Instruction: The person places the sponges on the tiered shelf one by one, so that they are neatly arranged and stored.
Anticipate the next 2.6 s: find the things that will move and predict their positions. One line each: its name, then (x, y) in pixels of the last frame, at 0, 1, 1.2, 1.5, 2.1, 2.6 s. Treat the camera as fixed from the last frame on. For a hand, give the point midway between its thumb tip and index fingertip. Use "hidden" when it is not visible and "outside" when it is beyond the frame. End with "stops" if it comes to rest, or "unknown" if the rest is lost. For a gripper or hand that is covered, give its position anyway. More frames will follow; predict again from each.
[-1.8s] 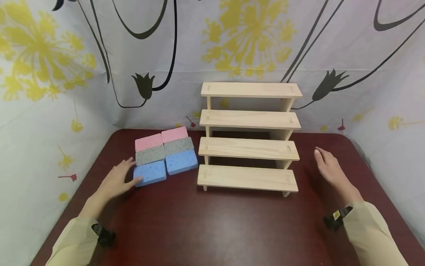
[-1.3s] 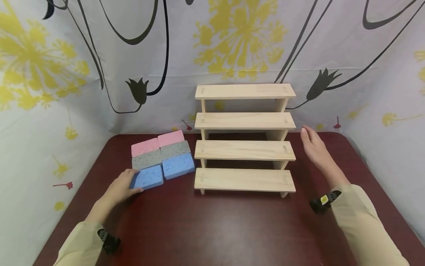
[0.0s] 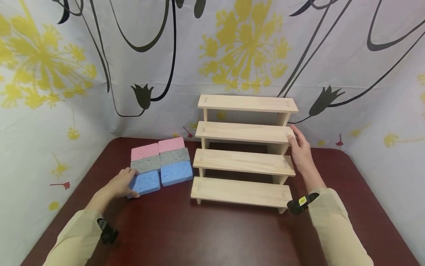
blue sponge: (144, 183) (163, 143) (176, 133) (196, 125) (238, 106) (257, 92)
left hand: (142, 185) (160, 146) (172, 136) (192, 127) (235, 106) (255, 95)

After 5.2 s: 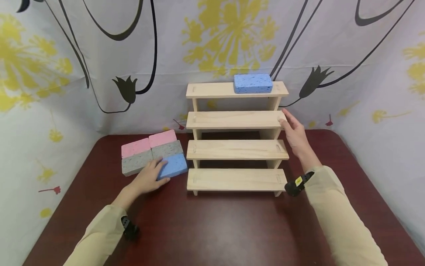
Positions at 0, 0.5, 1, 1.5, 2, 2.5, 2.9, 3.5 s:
blue sponge: (171, 166) (173, 169) (172, 172) (158, 150) (177, 115) (205, 87) (213, 77) (218, 83)
left hand: (172, 169) (170, 172) (167, 172) (152, 153) (169, 121) (195, 92) (204, 79) (212, 84)

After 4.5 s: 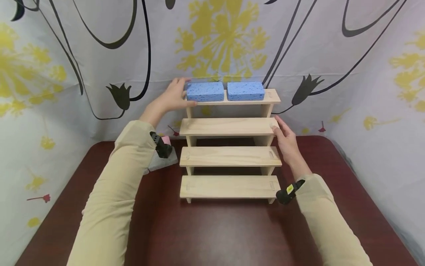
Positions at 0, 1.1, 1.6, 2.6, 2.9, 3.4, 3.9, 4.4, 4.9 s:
gray sponge: (146, 170) (146, 170) (127, 170) (129, 170) (129, 170) (129, 171) (131, 169) (128, 164) (141, 152)
left hand: (197, 91) (133, 168) (132, 171) (133, 173) (131, 172) (131, 172) (129, 171) (125, 166) (141, 155)

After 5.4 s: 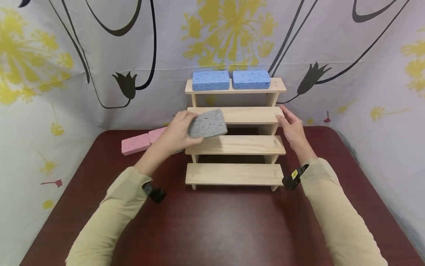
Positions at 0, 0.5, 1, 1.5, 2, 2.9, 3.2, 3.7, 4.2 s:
gray sponge: (207, 124) (245, 110) (255, 110) stops
gray sponge: (165, 146) (165, 146) (165, 146) (165, 146) (165, 146) (169, 146) (169, 150) (168, 153) (159, 133)
left hand: (204, 127) (242, 111) (254, 108) (254, 107) (221, 114) (170, 151) (168, 153) (166, 155) (158, 137)

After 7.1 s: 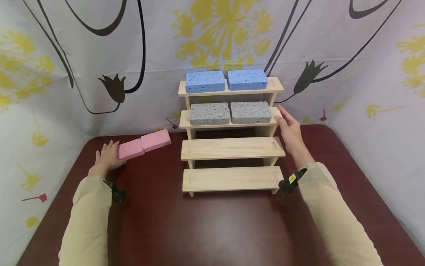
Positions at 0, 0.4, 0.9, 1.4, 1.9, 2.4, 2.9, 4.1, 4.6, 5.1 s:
pink sponge: (130, 149) (127, 150) (121, 139) (123, 128) (145, 117) (176, 114) (215, 123) (254, 141) (252, 143) (252, 143)
left hand: (125, 151) (121, 156) (115, 145) (119, 131) (139, 120) (170, 119) (208, 127) (250, 141) (238, 144) (178, 141)

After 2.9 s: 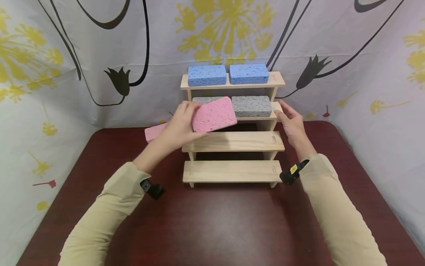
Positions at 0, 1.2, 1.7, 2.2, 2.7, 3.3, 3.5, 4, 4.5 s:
pink sponge: (214, 115) (254, 135) (252, 138) stops
pink sponge: (155, 133) (155, 133) (155, 133) (155, 133) (160, 132) (162, 135) (159, 133) (153, 129) (170, 129)
left hand: (208, 120) (250, 136) (238, 138) (179, 134) (161, 134) (161, 137) (158, 136) (153, 133) (173, 131)

